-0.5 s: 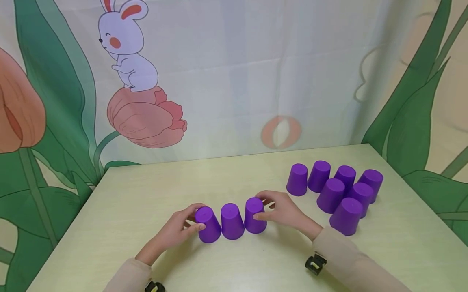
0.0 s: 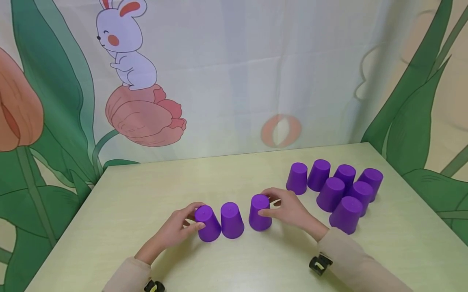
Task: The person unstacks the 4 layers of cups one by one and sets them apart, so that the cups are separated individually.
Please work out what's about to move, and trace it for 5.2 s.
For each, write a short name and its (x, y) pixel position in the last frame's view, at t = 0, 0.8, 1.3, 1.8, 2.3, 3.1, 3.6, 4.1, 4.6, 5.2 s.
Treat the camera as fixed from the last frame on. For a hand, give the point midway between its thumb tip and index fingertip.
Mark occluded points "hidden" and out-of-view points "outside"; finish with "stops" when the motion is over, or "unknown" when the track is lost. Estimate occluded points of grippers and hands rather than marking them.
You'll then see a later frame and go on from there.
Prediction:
purple plastic cup: (260, 213) (286, 204) (303, 198) (307, 195) stops
right hand: (256, 200) (283, 191) (299, 184) (303, 181) (303, 183) (300, 182) (280, 192) (259, 197) (241, 203) (229, 209)

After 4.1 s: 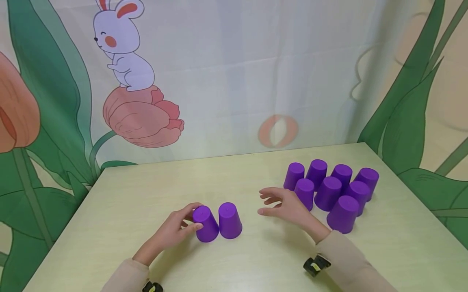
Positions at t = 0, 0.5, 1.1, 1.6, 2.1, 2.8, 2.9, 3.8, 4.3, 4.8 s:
purple plastic cup: (230, 221) (230, 221) (230, 222) (239, 222) (255, 218) (289, 216) (294, 216) (319, 219) stops
purple plastic cup: (205, 224) (205, 224) (205, 224) (205, 224) (205, 224) (205, 224) (205, 224) (206, 223) (217, 215) (242, 198)
left hand: (207, 210) (207, 210) (207, 210) (207, 210) (207, 210) (207, 210) (207, 210) (207, 210) (217, 203) (241, 189)
right hand: (257, 197) (239, 203) (226, 210) (235, 208) (252, 205) (285, 203) (290, 203) (315, 206) stops

